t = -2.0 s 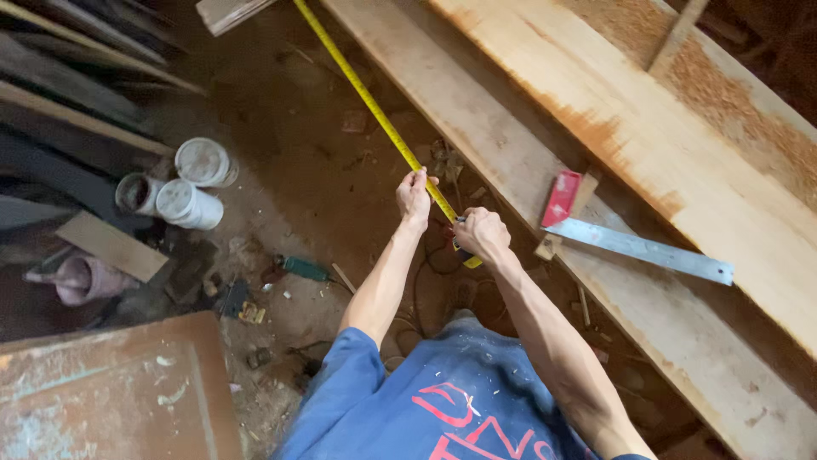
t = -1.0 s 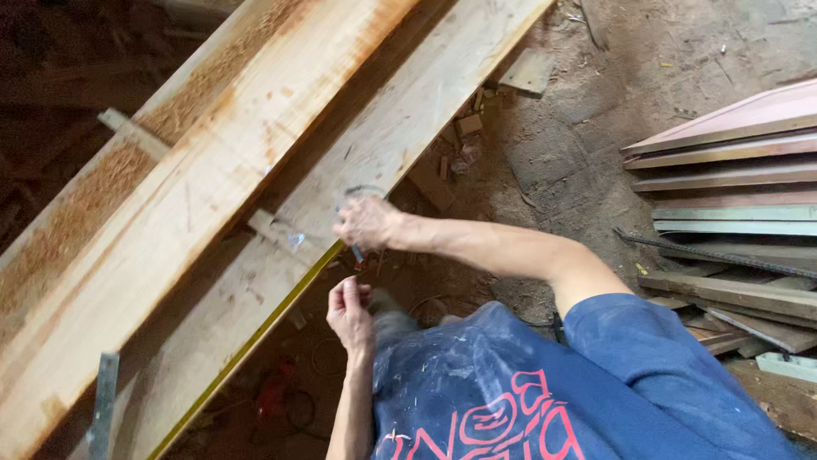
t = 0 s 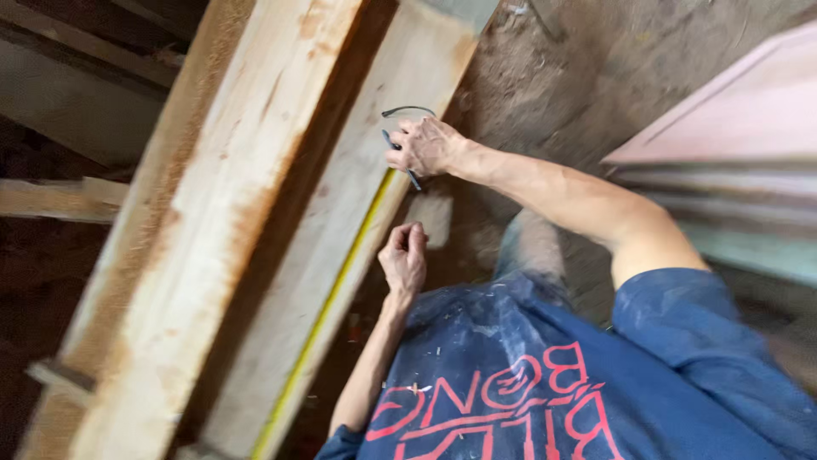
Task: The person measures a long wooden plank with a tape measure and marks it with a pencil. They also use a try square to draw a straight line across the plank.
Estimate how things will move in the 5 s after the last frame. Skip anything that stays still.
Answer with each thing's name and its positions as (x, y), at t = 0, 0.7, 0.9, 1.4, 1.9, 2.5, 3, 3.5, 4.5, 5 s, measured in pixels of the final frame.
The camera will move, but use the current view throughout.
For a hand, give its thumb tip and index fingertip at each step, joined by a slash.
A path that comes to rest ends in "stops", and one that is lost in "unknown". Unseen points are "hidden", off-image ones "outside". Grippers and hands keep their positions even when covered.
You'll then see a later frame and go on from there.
yellow and black tape measure: (401, 153) outside outside outside outside outside outside outside (644, 82) (614, 118)
dark marking pencil: (402, 160) outside outside outside outside outside outside outside (633, 95) hidden
left hand: (416, 228)/(417, 228) (524, 9)/(518, 16) outside (513, 7)/(506, 17) outside outside/(478, 28) (458, 119)/(460, 107) (512, 112)/(515, 105) (530, 237)/(532, 225) (542, 196)/(547, 187)
right hand: (398, 166)/(401, 160) outside outside outside outside outside outside outside/(615, 6) (669, 112)/(621, 127) (638, 147)/(603, 148)

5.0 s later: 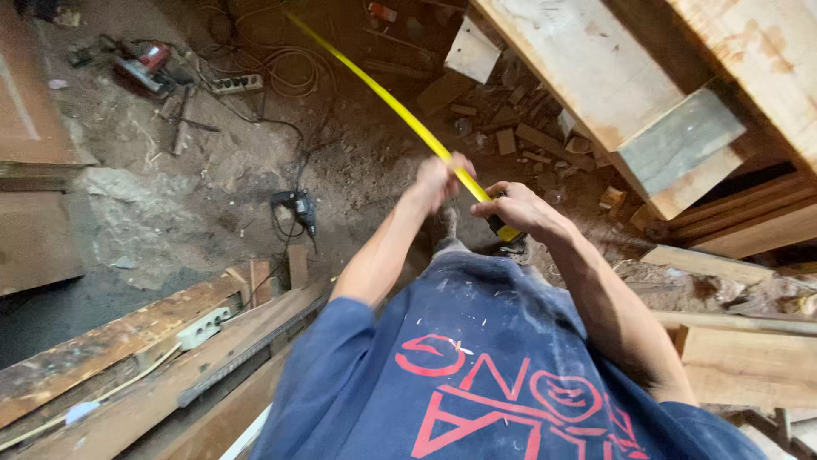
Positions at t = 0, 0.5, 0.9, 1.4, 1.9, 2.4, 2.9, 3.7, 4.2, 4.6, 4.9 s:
yellow and black tape measure: (503, 224) (516, 208) (521, 199) (494, 186) (470, 113) outside outside outside outside outside outside
dark marking pencil: hidden hidden hidden (482, 157) (473, 86) outside outside outside outside outside outside
left hand: (461, 159)/(466, 167) (476, 159)/(484, 167) (468, 145)/(477, 155) (382, 92)/(392, 96) outside outside outside outside outside outside outside
right hand: (477, 214)/(484, 204) (492, 195)/(497, 188) (492, 189)/(503, 185) (470, 176)/(476, 155) (446, 85)/(451, 91) outside outside outside outside outside outside

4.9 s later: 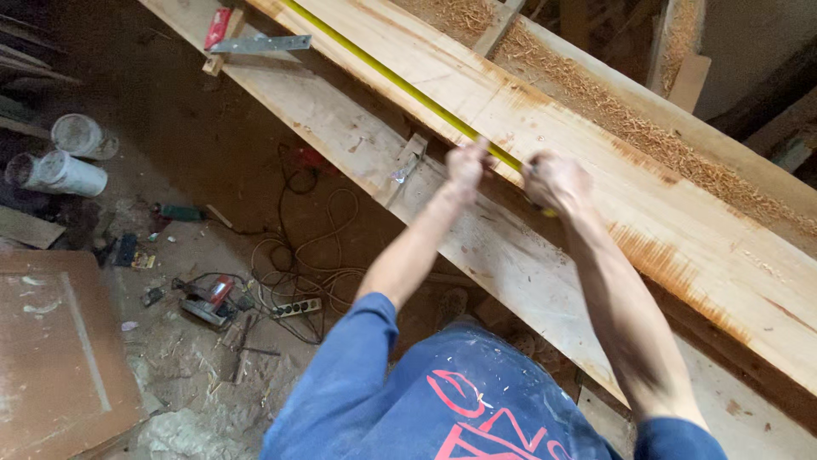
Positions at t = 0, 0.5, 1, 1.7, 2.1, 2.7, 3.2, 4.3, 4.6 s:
yellow and black tape measure: (541, 189) (573, 204) (594, 200) (650, 243) (636, 182) (663, 198) outside outside outside
dark marking pencil: (532, 170) (566, 195) (593, 195) (656, 240) (640, 177) (659, 194) outside outside outside
left hand: (483, 138)/(487, 145) (460, 103)/(466, 113) (481, 113)/(485, 125) (450, 87)/(462, 96) (515, 140)/(498, 128) (506, 164)/(508, 147) (585, 202)/(586, 175) (744, 286)/(744, 247) (746, 288)/(745, 247)
right hand: (523, 168)/(526, 171) (557, 187)/(562, 191) (585, 187)/(584, 194) (641, 228)/(645, 227) (627, 176)/(630, 180) (660, 199)/(664, 201) outside outside outside

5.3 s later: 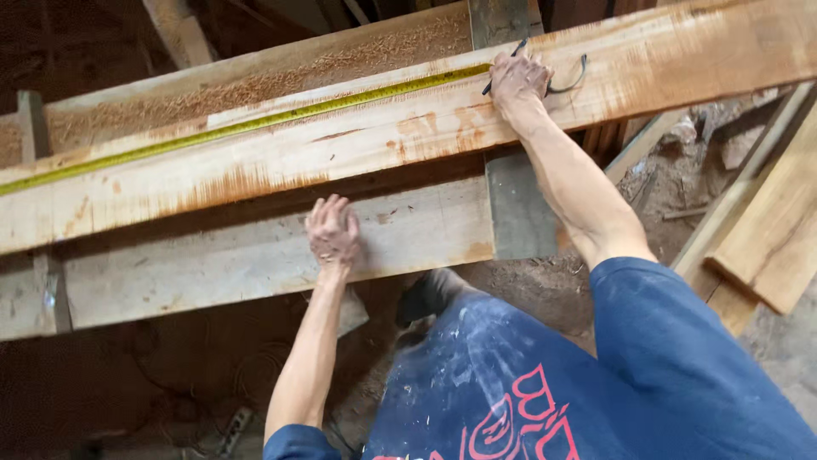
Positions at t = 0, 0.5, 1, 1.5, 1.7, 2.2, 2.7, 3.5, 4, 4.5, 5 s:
yellow and black tape measure: (508, 69) (512, 78) (514, 62) (499, 53) (518, 49) (542, 52) (541, 51) (542, 48) (541, 51) (543, 53) (529, 64)
dark marking pencil: (503, 68) (507, 75) (518, 50) (532, 46) (509, 57) (508, 65) (508, 69) (510, 67) (508, 71) (511, 71) (515, 55)
left hand: (351, 213)/(343, 201) (445, 117)/(441, 93) (466, 77)/(458, 74) (465, 69)/(458, 67) (466, 71)/(459, 71) (465, 74)/(460, 74) (464, 72)/(458, 72) (464, 71)/(459, 72) (464, 72)/(459, 73) (463, 73)/(458, 74) (463, 78)/(457, 78)
right hand: (499, 66)/(505, 76) (493, 81)/(504, 77) (492, 58)/(505, 34) (506, 38)/(494, 51) (492, 60)/(494, 67) (494, 65)/(496, 64) (493, 66)/(497, 67) (497, 69)/(499, 72) (497, 67)/(499, 70) (494, 72)/(498, 75) (492, 68)/(504, 56)

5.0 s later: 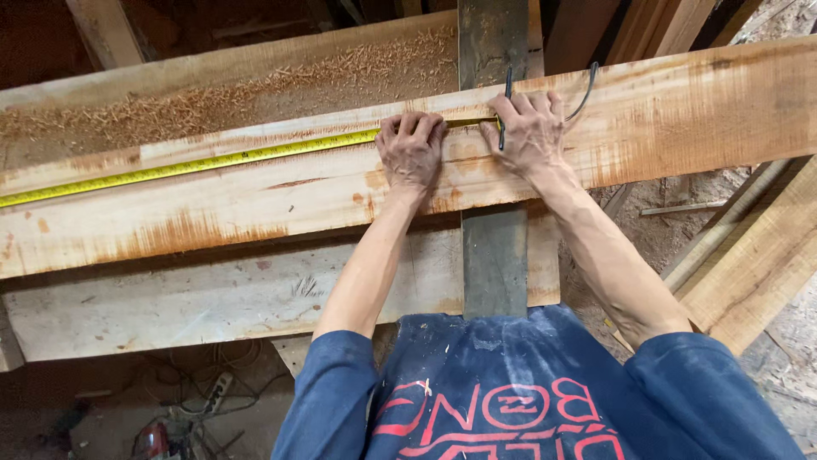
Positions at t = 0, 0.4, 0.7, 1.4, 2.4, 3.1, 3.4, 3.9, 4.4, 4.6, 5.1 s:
yellow and black tape measure: (521, 120) (517, 120) (512, 111) (427, 203) (392, 269) (415, 303) (406, 311) (389, 336) (332, 363) (330, 365) (297, 361)
dark marking pencil: (506, 107) (509, 103) (511, 101) (414, 192) (374, 273) (396, 292) hidden hidden hidden hidden hidden
left hand: (444, 126)/(438, 123) (418, 129)/(418, 114) (382, 160)/(379, 143) (242, 185)/(261, 177) (215, 236)/(233, 225) (279, 266)/(294, 259) (337, 295)/(346, 285) (302, 319)/(315, 322) (232, 348)/(242, 341) (211, 339)/(221, 336) (176, 332)/(196, 328)
right hand: (479, 122)/(493, 104) (485, 120)/(500, 106) (488, 116)/(503, 106) (394, 211)/(415, 197) (350, 285)/(380, 267) (375, 310)/(400, 292) (374, 323)/(392, 317) (358, 337)/(372, 332) (300, 362)/(316, 353) (297, 365)/(314, 366) (261, 357)/(279, 357)

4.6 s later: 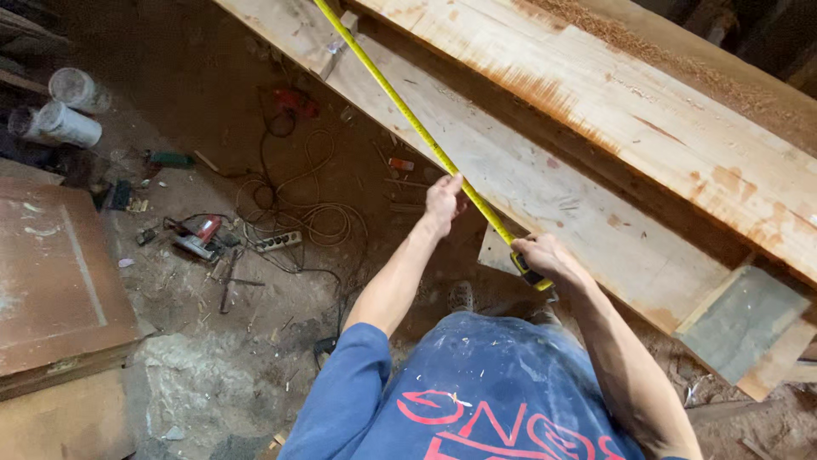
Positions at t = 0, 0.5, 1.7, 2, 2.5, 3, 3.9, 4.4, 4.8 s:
yellow and black tape measure: (530, 268) (519, 241) (400, 84) (401, 94) (441, 97) (412, 78) (386, 61) (395, 51) (403, 69)
dark marking pencil: hidden hidden (393, 67) (400, 72) (441, 70) (413, 52) (395, 48) (410, 41) (405, 47)
left hand: (459, 175)/(464, 179) (467, 145)/(472, 156) (344, 6)/(355, 15) (375, 31)/(378, 35) outside/(374, 1) outside outside outside outside
right hand: (516, 244)/(519, 257) (501, 214)/(503, 228) (391, 58)/(409, 69) (395, 66)/(408, 81) (425, 69)/(437, 84) (396, 55)/(402, 74) (380, 49)/(390, 61) (395, 40)/(405, 50) (391, 46)/(399, 58)

